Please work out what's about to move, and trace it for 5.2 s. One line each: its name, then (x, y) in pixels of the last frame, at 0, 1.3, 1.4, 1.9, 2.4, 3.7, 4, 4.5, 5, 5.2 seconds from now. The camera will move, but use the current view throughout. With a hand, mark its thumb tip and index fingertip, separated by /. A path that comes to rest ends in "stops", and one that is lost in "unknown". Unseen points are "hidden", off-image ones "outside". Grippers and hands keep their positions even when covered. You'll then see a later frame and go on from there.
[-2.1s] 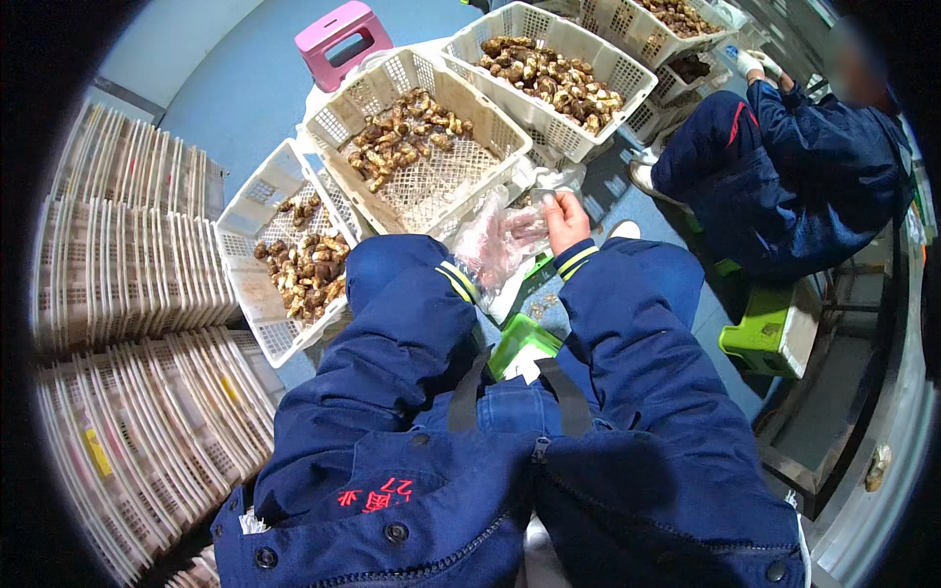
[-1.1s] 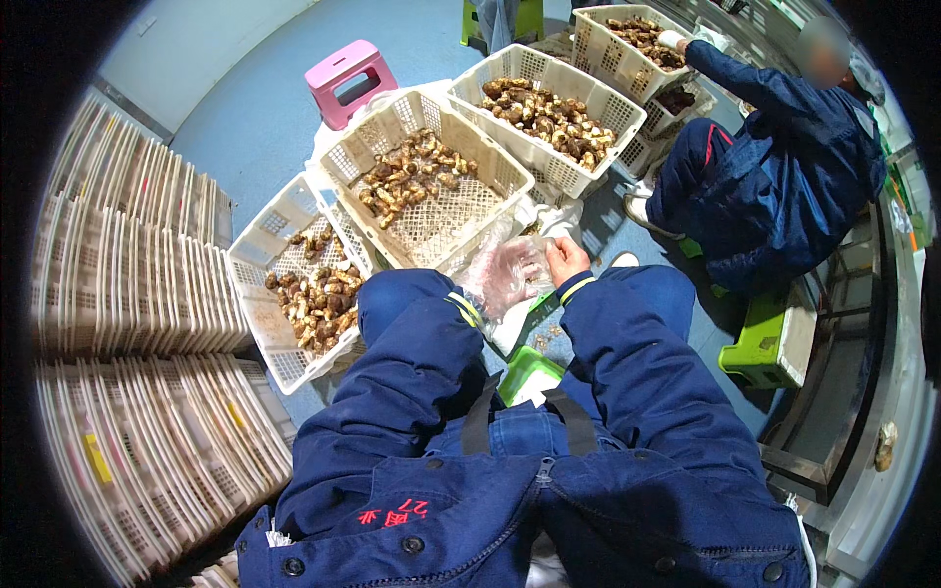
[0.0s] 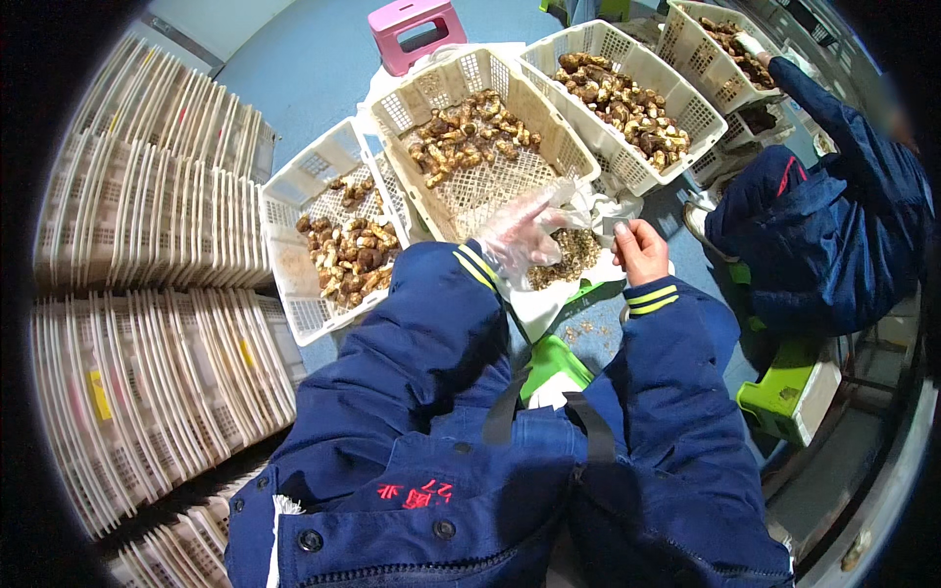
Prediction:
small metal scraping blade: (613, 226) (596, 235) (597, 233) (567, 246) (562, 267) (561, 265) (568, 259) (564, 267) stops
stout brown-capped mushroom: hidden (509, 125) (517, 118) (540, 254) (545, 277) stops
left hand: (549, 192)/(567, 201) (512, 135)/(518, 130) (519, 120)/(527, 118) (541, 231)/(554, 241) (551, 301)/(555, 271) (542, 292)/(547, 259) (549, 294)/(553, 264) (546, 292)/(551, 260) stops
right hand: (618, 227)/(615, 234) (605, 235)/(604, 247) (606, 234)/(604, 244) (576, 246)/(574, 254) (575, 266)/(572, 267) stops

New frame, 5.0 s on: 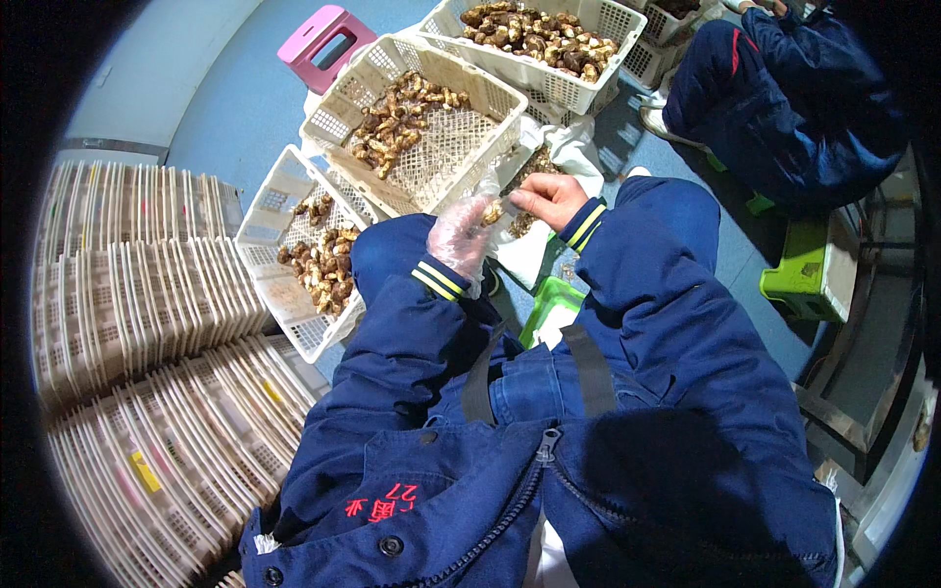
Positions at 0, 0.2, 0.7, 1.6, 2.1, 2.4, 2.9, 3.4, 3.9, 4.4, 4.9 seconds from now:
small metal scraping blade: (507, 203) (511, 201) (506, 208) (518, 188) (518, 184) (503, 201) (503, 202) (507, 194) (513, 191) (494, 210) (501, 200)
left hand: (495, 229)/(490, 197) (498, 228)/(494, 200) (486, 213)/(489, 203) (494, 223)/(489, 202) (504, 217)/(507, 202) (475, 193)/(485, 197) (477, 191)/(487, 195) (480, 188)/(487, 196) (481, 188)/(488, 195) (482, 191)/(494, 199) (472, 192)/(488, 205)
right hand: (517, 192)/(521, 198) (518, 193)/(523, 196) (513, 198)/(519, 201) (523, 181)/(528, 188) (521, 183)/(523, 188) (510, 194)/(513, 198) (509, 196)/(515, 198) (513, 193)/(519, 197) (516, 190)/(521, 193) (505, 207)/(509, 206) (508, 196)/(512, 199)

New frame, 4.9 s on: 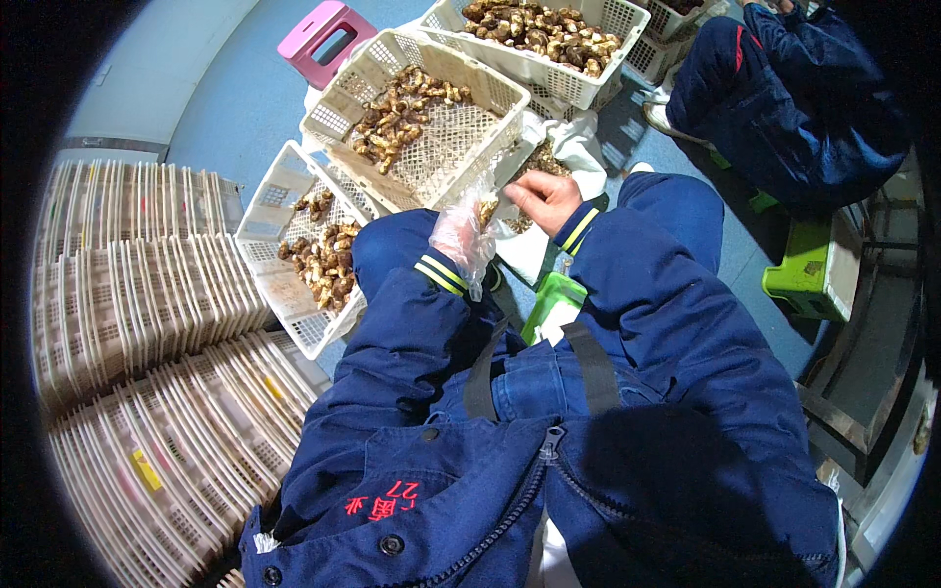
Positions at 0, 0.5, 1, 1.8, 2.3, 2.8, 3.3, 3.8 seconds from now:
left hand: (473, 187)/(490, 200) (480, 190)/(493, 206) (485, 201)/(495, 203) (470, 181)/(495, 199) (475, 188)/(491, 203) (482, 199)/(494, 188) (502, 232)/(501, 202) (487, 203)/(494, 196)

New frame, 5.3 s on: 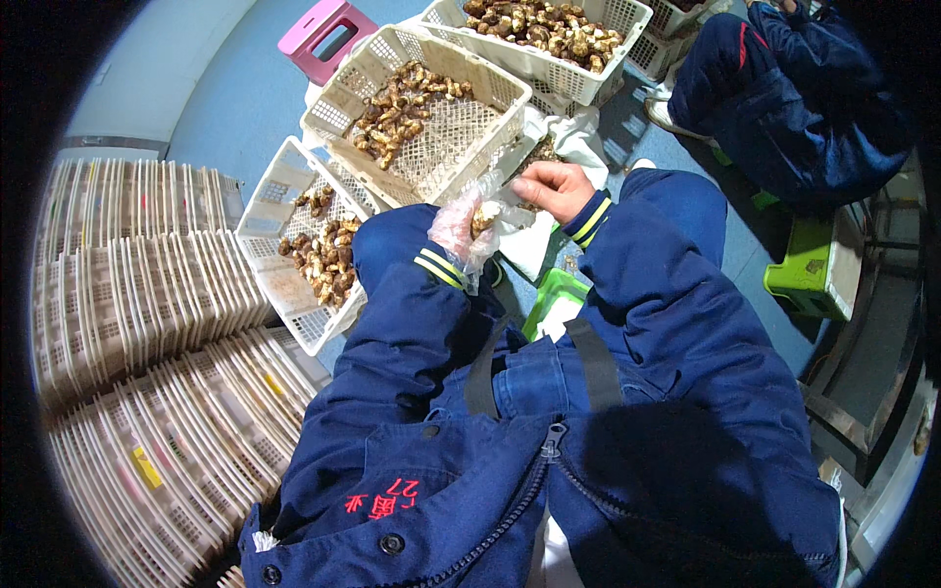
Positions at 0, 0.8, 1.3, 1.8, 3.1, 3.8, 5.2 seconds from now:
small metal scraping blade: (509, 193) (520, 179) (542, 163) (574, 119) (510, 154) (512, 167) (511, 167)
stout brown-capped mushroom: (484, 219) (491, 200) (292, 211) hidden hidden hidden hidden
brown-capped mushroom: hidden hidden hidden hidden (477, 169) (483, 188) (483, 182)
left hand: (491, 216)/(493, 190) (488, 183)/(502, 173) (275, 195)/(283, 199) (378, 139)/(378, 155) (476, 167)/(489, 147) (469, 164)/(485, 168) (493, 188)/(495, 173)
right hand: (517, 185)/(521, 193) (527, 174)/(533, 182) (550, 160)/(554, 170) (575, 116)/(582, 130) (520, 151)/(523, 157) (516, 167)/(522, 171) (514, 167)/(519, 171)

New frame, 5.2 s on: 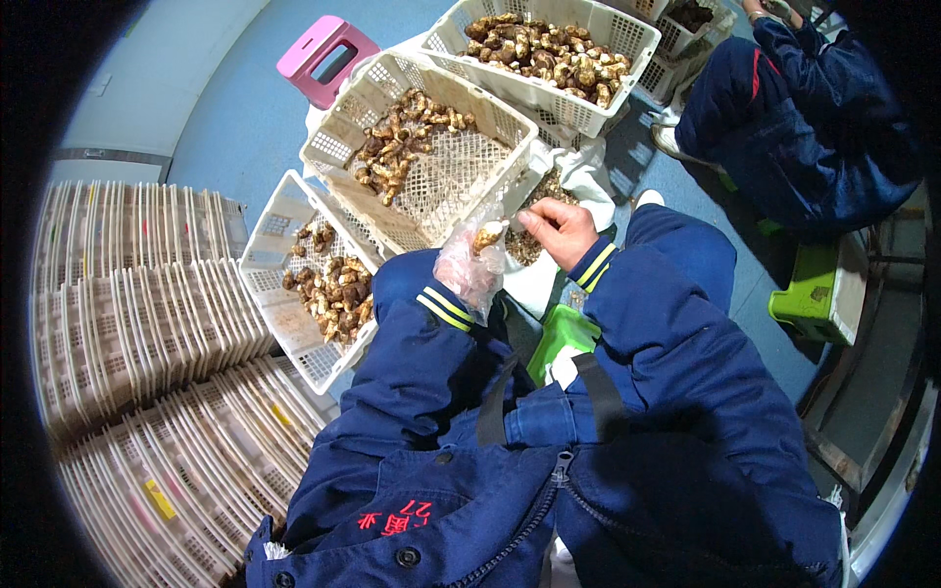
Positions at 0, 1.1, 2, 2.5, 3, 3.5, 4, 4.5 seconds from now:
brown-capped mushroom: (487, 237) (493, 239) (489, 237) (491, 235) (493, 241) (509, 234) (498, 228) (495, 228)
left hand: (497, 244)/(499, 226) (478, 219)/(498, 213) (489, 235)/(493, 216) (507, 252)/(501, 216) (502, 261)/(501, 224) (480, 216)/(504, 221) stops

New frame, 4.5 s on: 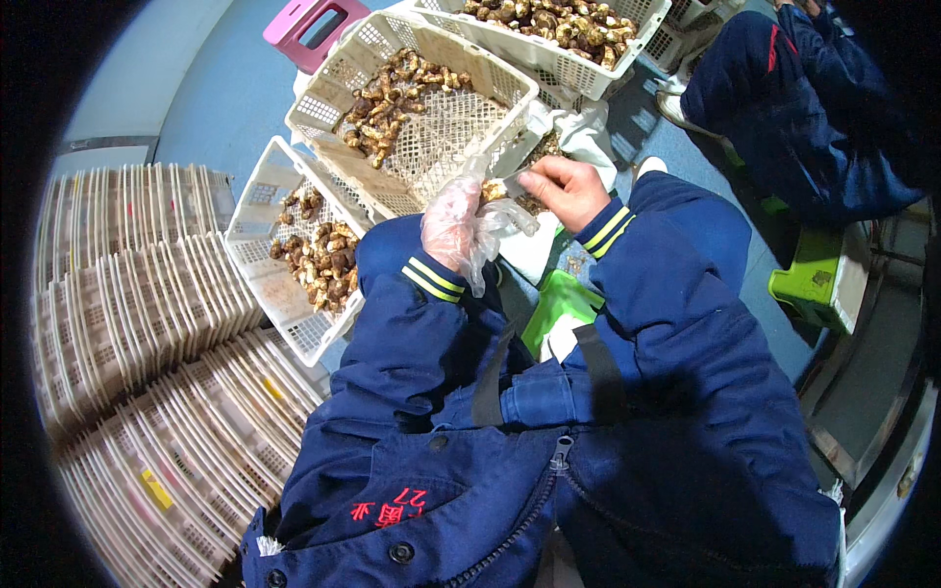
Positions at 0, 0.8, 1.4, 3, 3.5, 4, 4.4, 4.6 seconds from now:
small metal scraping blade: (513, 184) (515, 178) (506, 193) (556, 186) (513, 179) (521, 186) stops
slender pale-stemmed mushroom: hidden hidden hidden hidden (458, 154) (501, 212) (495, 207) (492, 208)
left hand: (473, 182)/(487, 178) (488, 212)/(489, 194) (472, 194)/(486, 187) (393, 147)/(386, 151) (432, 153)/(437, 150) (496, 233)/(482, 220) (481, 225)/(470, 216) (479, 223)/(468, 214)
right hand: (523, 181)/(528, 184) (523, 184)/(527, 185) (524, 187)/(529, 187) (566, 183)/(573, 191) (527, 178)/(529, 184) (529, 190)/(530, 197) (533, 187)/(540, 192) (531, 186)/(536, 190)

